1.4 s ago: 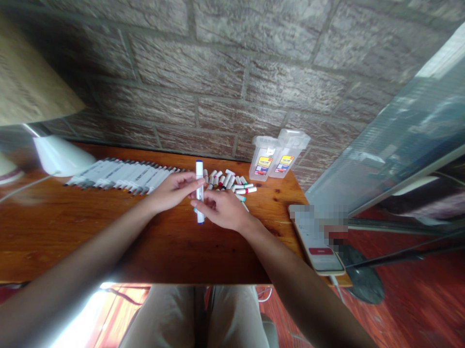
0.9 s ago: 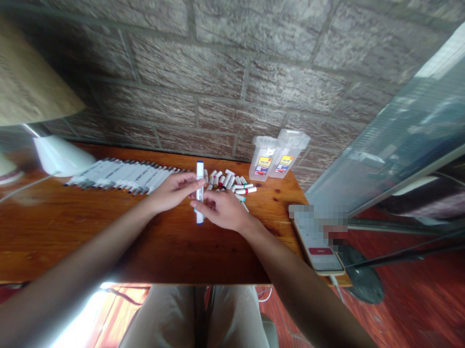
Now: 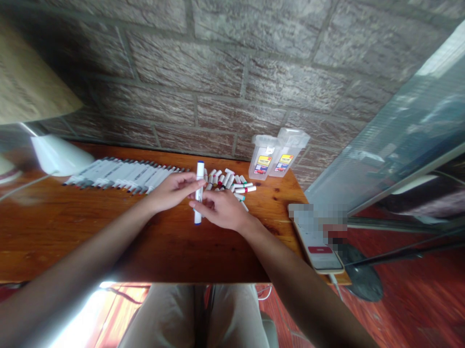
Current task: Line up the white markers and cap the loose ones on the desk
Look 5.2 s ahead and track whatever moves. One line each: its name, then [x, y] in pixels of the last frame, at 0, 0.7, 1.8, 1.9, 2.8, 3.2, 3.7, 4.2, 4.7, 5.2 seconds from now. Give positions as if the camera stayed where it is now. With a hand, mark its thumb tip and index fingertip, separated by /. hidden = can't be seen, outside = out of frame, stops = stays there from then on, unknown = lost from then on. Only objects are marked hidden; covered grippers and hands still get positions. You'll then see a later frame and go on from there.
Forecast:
right hand: [190, 206]/[202, 210] [197, 195]/[198, 201] [194, 199]/[207, 207] [195, 199]/[207, 206] [192, 201]/[207, 208] stops

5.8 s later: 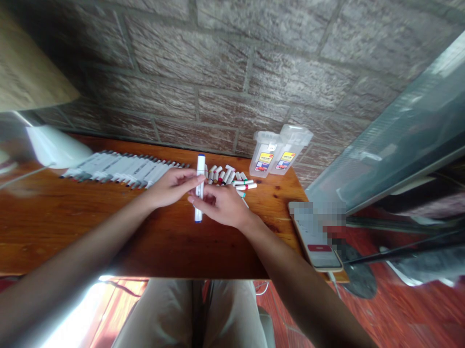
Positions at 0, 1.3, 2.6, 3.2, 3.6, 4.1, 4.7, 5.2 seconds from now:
white marker with blue end caps: [200, 189] [200, 189] [189, 172] [186, 166] [186, 163] [187, 165] [182, 162] [187, 161]
left hand: [204, 179]/[200, 189] [200, 184]/[206, 178] [192, 165]/[199, 164] [195, 168]/[202, 172] [187, 164]/[199, 162] [186, 161]/[201, 157] [182, 159]/[192, 158] [193, 173]/[201, 158]
right hand: [191, 200]/[203, 204] [191, 200]/[192, 204] [195, 189]/[195, 191] [192, 193]/[192, 192] [191, 199]/[193, 192] [189, 205]/[188, 192] [199, 188]/[198, 183] [193, 195]/[192, 192]

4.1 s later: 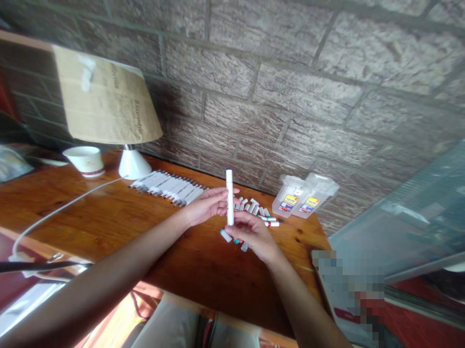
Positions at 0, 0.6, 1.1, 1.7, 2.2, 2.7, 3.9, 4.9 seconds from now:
white marker with blue end caps: [230, 197] [226, 194] [231, 194] [285, 187] [301, 172] [295, 185] [289, 197] [289, 197]
left hand: [230, 193]/[239, 191] [228, 191]/[232, 190] [234, 205]/[240, 192] [235, 203]/[233, 209] [233, 202]/[236, 199] [232, 200]/[235, 199] [229, 200]/[229, 203] [183, 163]/[206, 165]
right hand: [226, 231]/[225, 219] [235, 218]/[233, 212] [230, 223]/[227, 219] [282, 187]/[276, 191] [297, 173]/[299, 176] [291, 180]/[295, 180] [250, 195]/[248, 203] [241, 205]/[241, 218]

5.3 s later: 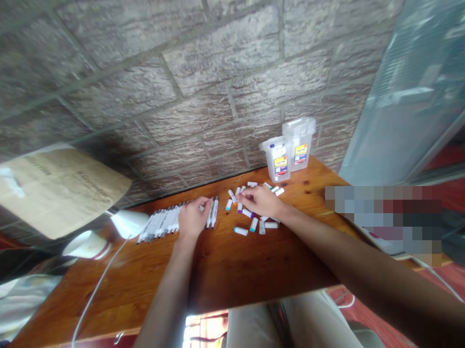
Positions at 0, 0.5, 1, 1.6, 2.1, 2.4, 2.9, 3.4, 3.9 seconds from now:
uncapped white marker with grey tips: [214, 213] [219, 209] [237, 216] [240, 217] stops
left hand: [210, 198]/[209, 202] [221, 207]/[217, 214] [238, 213]/[230, 223] [244, 217]/[234, 225] [243, 217]/[242, 219] [242, 215]/[238, 220] [239, 218]/[245, 215] [238, 223]/[246, 219] [237, 225]/[243, 222]
right hand: [238, 196]/[246, 205] [238, 198]/[246, 206] [239, 202]/[240, 206] [243, 211]/[241, 212] [243, 213]/[242, 213] [244, 207]/[241, 208] stops

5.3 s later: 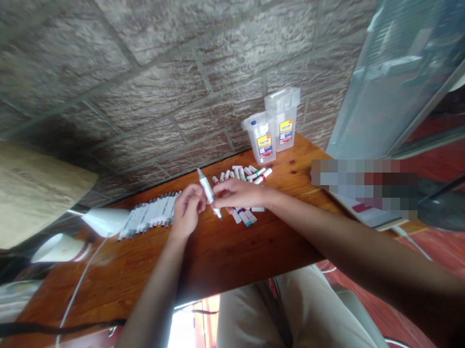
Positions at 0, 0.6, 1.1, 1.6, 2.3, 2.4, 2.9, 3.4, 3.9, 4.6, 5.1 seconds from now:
uncapped white marker with grey tips: [209, 192] [208, 204] [209, 208] [209, 209] [209, 205] [209, 203] [210, 205] [209, 203] [211, 204] [209, 199] [210, 199]
left hand: [202, 192]/[204, 201] [206, 193]/[208, 206] [212, 197]/[208, 210] [212, 197]/[210, 212] [212, 196]/[206, 211] [212, 197]/[206, 211] [211, 195]/[207, 209] [211, 195]/[208, 209] [209, 194]/[205, 210] [206, 190]/[206, 207] [207, 190]/[207, 207]
right hand: [213, 208]/[214, 210] [209, 219]/[216, 220] [210, 220]/[215, 222] [208, 222]/[216, 221] [210, 223]/[220, 223] [210, 224]/[220, 223] [209, 222]/[220, 222] [208, 223]/[222, 222] [208, 224]/[222, 221] [208, 219]/[221, 219] [209, 219]/[222, 219]

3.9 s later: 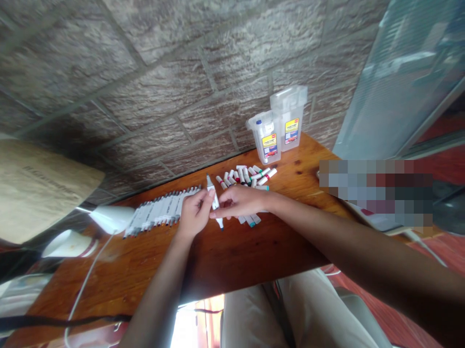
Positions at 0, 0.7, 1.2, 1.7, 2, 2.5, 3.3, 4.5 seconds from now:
uncapped white marker with grey tips: [215, 202] [213, 197] [214, 197] [214, 197] [216, 186] [227, 171] [224, 170] [223, 170]
white marker cap with pale blue end: [241, 219] [241, 219] [241, 219] [241, 219] [241, 219] [241, 219] [240, 218] [231, 208]
left hand: [213, 192]/[209, 208] [209, 188]/[210, 205] [211, 188]/[211, 205] [210, 188]/[210, 204] [206, 186]/[209, 204] [234, 208]/[229, 214] [241, 213]/[228, 220] [230, 200]/[227, 202]
right hand: [211, 222]/[226, 219] [212, 217]/[225, 218] [213, 217]/[225, 217] [213, 213]/[226, 216] [215, 200]/[223, 206] [222, 180]/[228, 190] stops

